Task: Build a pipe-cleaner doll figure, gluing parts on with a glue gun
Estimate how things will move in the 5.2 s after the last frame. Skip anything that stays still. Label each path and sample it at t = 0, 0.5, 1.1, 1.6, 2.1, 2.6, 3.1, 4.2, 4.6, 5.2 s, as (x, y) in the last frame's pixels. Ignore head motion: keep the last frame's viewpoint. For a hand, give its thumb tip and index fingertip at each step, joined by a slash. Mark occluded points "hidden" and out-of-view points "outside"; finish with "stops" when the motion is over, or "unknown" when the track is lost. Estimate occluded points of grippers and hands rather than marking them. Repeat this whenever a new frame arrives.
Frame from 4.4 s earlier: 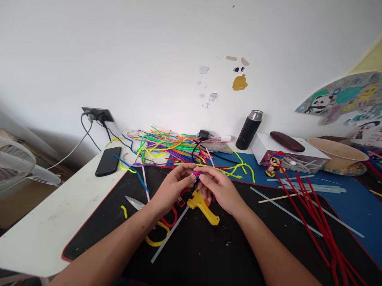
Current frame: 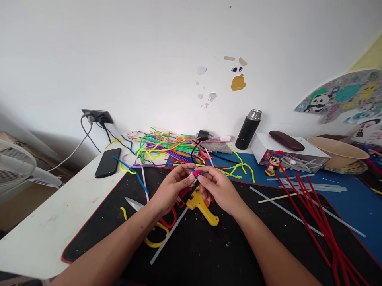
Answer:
pink pipe-cleaner doll with blue hat: (194, 178) (193, 178) (194, 178) (194, 177) (189, 183) (192, 188) (192, 188) (192, 183) (191, 182) (188, 173)
left hand: (196, 176)/(196, 166) (196, 176)/(196, 166) (196, 176)/(196, 166) (196, 176)/(195, 166) (192, 172)/(196, 169) (195, 177)/(201, 174) (191, 168)/(203, 174) (194, 179)/(200, 171) (196, 178)/(197, 170) (190, 179)/(193, 164)
right hand: (197, 175)/(195, 174) (199, 173)/(196, 171) (198, 174)/(195, 171) (198, 173)/(195, 171) (201, 171)/(196, 169) (202, 170)/(199, 173) (202, 169)/(201, 175) (207, 166)/(203, 171) stops

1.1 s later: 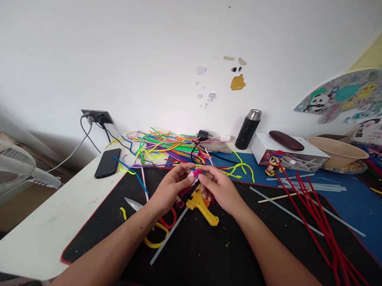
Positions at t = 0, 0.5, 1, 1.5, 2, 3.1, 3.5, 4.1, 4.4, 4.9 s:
pink pipe-cleaner doll with blue hat: (193, 178) (194, 177) (189, 183) (191, 188) (192, 189) (192, 183) (191, 182) (188, 173) (189, 173) (189, 178)
left hand: (196, 176)/(195, 166) (196, 176)/(195, 166) (192, 172)/(196, 169) (195, 177)/(200, 174) (191, 169)/(202, 175) (194, 179)/(199, 171) (195, 178)/(197, 170) (190, 179)/(193, 164) (192, 180)/(195, 165) (192, 174)/(195, 168)
right hand: (198, 174)/(195, 171) (198, 173)/(195, 171) (201, 171)/(196, 169) (202, 170)/(199, 173) (202, 169)/(201, 175) (207, 166)/(203, 171) stops

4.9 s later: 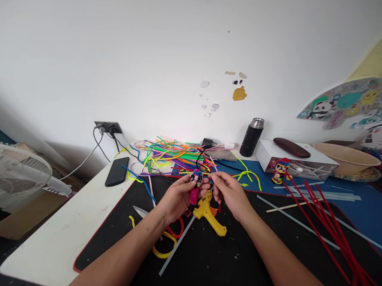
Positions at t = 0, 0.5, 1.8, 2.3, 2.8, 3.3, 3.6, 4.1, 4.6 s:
left hand: (198, 182)/(201, 176) (197, 183)/(202, 177) (205, 186)/(204, 177) (205, 188)/(204, 177) stops
right hand: (211, 174)/(209, 178) (212, 174)/(210, 179) (210, 176)/(213, 185) (211, 178)/(216, 188) (211, 177)/(217, 190) (209, 178)/(211, 186) (210, 176)/(213, 188) (210, 177)/(206, 178) (209, 177)/(206, 181)

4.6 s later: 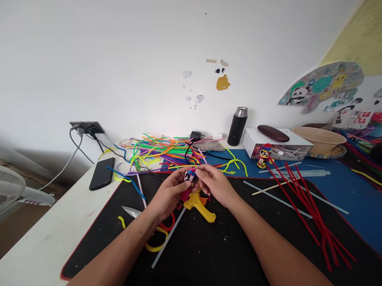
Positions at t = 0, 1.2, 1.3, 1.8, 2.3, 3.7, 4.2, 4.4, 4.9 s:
pink pipe-cleaner doll with blue hat: (189, 183) (181, 181) (182, 180) (188, 175) (188, 174) (186, 175) (191, 177) stops
left hand: (193, 182)/(193, 168) (180, 168)/(178, 155) (181, 169)/(179, 156) (185, 175)/(187, 166) (191, 179)/(190, 179) (192, 178)/(188, 177) (196, 183)/(193, 181) (196, 183)/(193, 181) (199, 186)/(194, 182)
right hand: (195, 169)/(194, 173) (182, 186)/(183, 189) (180, 189)/(184, 192) (184, 184)/(188, 187) (186, 183)/(189, 188) (200, 166)/(197, 164) (199, 169)/(193, 163) (199, 169)/(193, 164) (201, 168)/(197, 166)

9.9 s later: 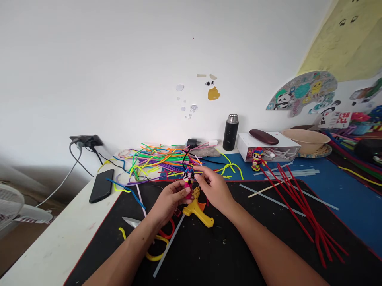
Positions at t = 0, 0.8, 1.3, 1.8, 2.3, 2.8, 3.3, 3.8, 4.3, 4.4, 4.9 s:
pink pipe-cleaner doll with blue hat: (188, 181) (187, 181) (183, 178) (174, 173) (174, 173) (174, 174) (178, 175) (181, 177) (185, 183) (186, 184) (187, 187)
left hand: (193, 188)/(190, 187) (191, 187)/(190, 186) (188, 184)/(188, 181) (180, 179)/(176, 177) (178, 179)/(175, 177) (179, 179)/(176, 177) (184, 183)/(181, 179) (186, 184)/(184, 181) (186, 189)/(179, 184) (186, 190)/(180, 186) (186, 190)/(183, 189)
right hand: (196, 175)/(191, 168) (198, 171)/(194, 167) (196, 171)/(193, 174) (193, 174)/(194, 181) (193, 174)/(194, 180) (194, 175)/(196, 183) (189, 182)/(188, 184) (194, 175)/(195, 181) (199, 170)/(200, 175) stops

